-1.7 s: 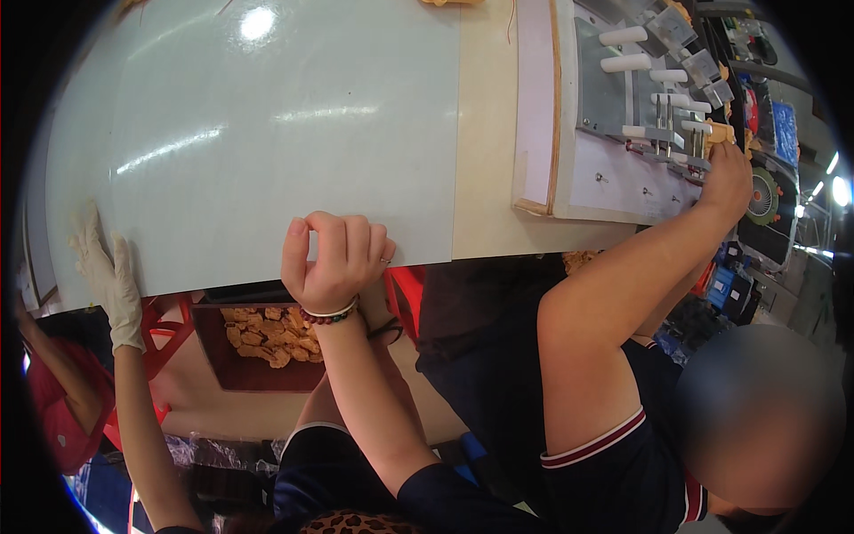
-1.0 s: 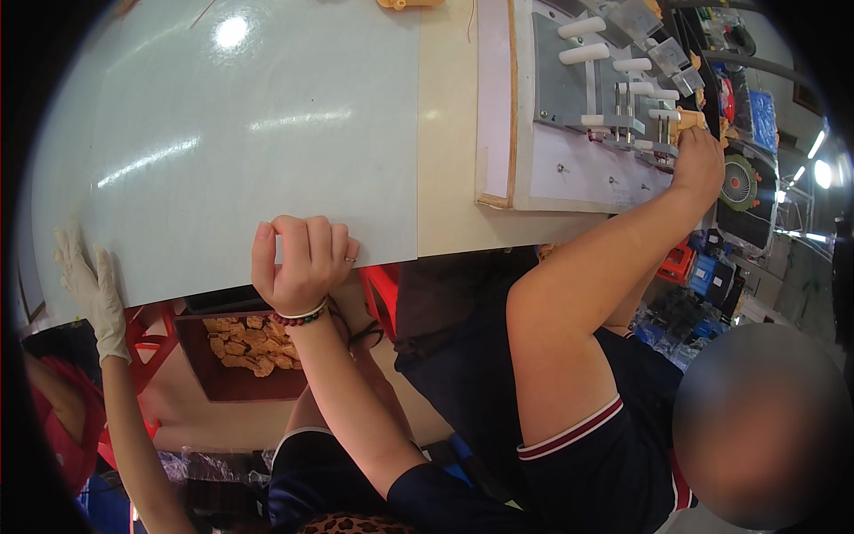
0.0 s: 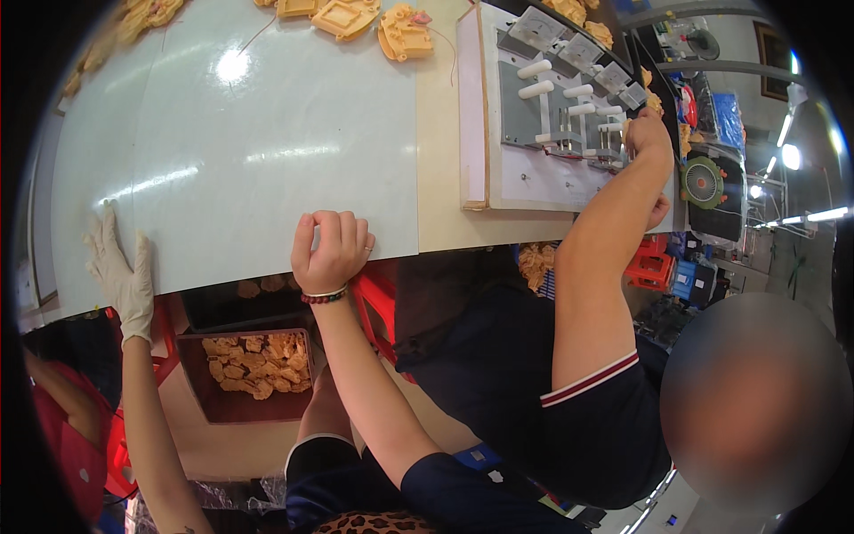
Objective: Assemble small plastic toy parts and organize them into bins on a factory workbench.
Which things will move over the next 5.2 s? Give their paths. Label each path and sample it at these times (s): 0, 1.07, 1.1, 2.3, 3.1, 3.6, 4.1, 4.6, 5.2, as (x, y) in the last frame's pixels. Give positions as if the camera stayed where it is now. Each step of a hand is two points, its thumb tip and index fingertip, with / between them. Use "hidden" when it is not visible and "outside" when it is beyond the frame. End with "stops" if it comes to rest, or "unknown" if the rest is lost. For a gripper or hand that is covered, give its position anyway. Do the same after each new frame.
left hand: (141, 232)/(108, 206) (277, 467)/(271, 451) (286, 465)/(283, 449) (318, 484)/(331, 448) (301, 450)/(309, 461) (118, 377)/(107, 347) (136, 239)/(96, 206) (143, 257)/(100, 214) (131, 257)/(95, 219)
right hand: (310, 213)/(314, 220) (412, 435)/(413, 430) (413, 436)/(414, 431) (396, 528)/(396, 519) (372, 490)/(372, 485) (293, 444)/(293, 442) (233, 311)/(236, 317) (240, 252)/(247, 260) (233, 257)/(239, 261)

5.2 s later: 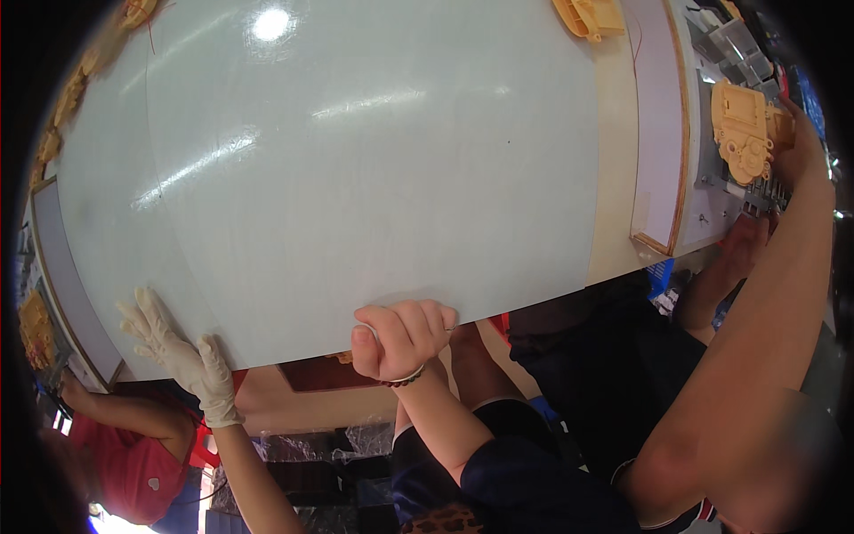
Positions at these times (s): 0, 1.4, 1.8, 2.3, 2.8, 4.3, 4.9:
left hand: (211, 335)/(142, 292) (213, 314)/(146, 282) (209, 311)/(143, 283) (211, 312)/(144, 282) (212, 317)/(145, 285) unknown
right hand: (361, 321)/(363, 313) (527, 221)/(536, 182) (441, 286)/(440, 290) (432, 273)/(436, 277) (430, 269)/(437, 272) (514, 323)/(495, 314) (379, 479)/(372, 475)

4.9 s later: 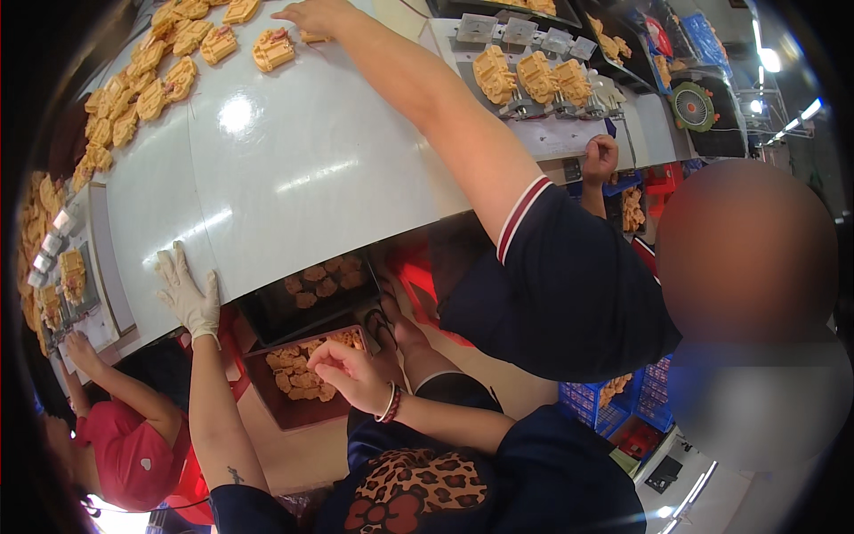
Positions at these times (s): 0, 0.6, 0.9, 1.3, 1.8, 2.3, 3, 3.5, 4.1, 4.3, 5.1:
right hand: (316, 368)/(312, 367) (322, 331)/(322, 329) (316, 310)/(313, 308) (309, 243)/(311, 246) (322, 215)/(330, 217) (326, 203)/(330, 211) (312, 235)/(320, 242) (311, 234)/(319, 241) (313, 226)/(322, 237) (312, 223)/(321, 234) (347, 202)/(356, 210)

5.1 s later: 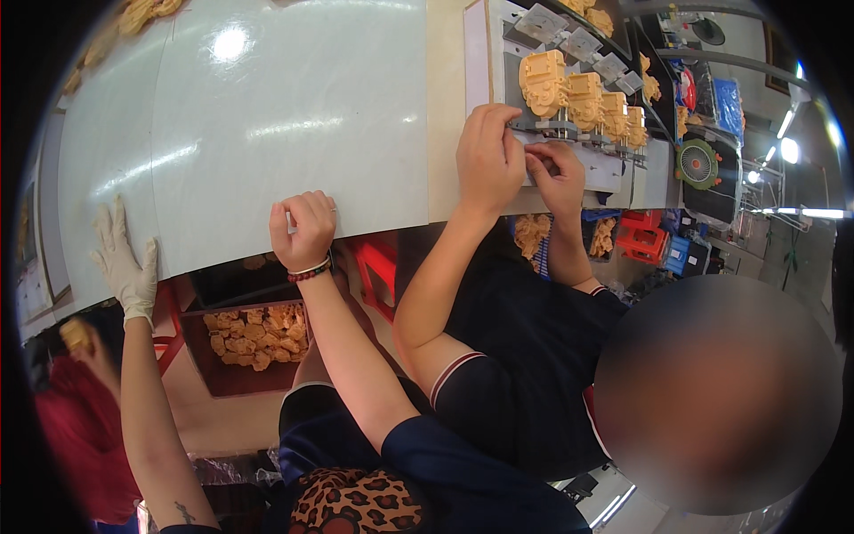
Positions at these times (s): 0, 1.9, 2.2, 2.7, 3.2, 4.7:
right hand: (322, 184)/(330, 195) (273, 204)/(283, 220) stops

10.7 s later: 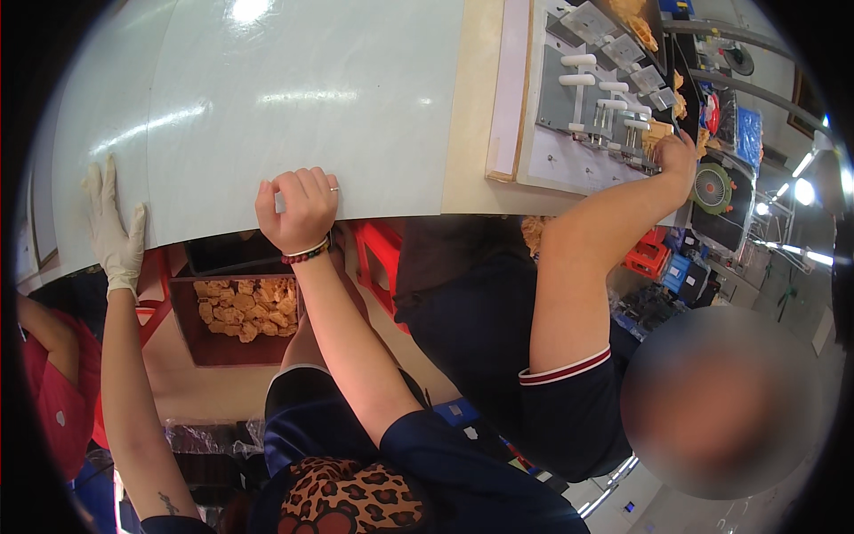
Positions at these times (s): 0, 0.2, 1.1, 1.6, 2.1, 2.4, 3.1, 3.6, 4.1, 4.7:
left hand: (143, 199)/(110, 159) (141, 198)/(109, 157) (140, 202)/(105, 162) (151, 189)/(114, 148) (200, 351)/(183, 315) (280, 365)/(279, 374) (310, 424)/(337, 386) (293, 474)/(294, 480) (212, 444)/(164, 410) (168, 181)/(122, 135)

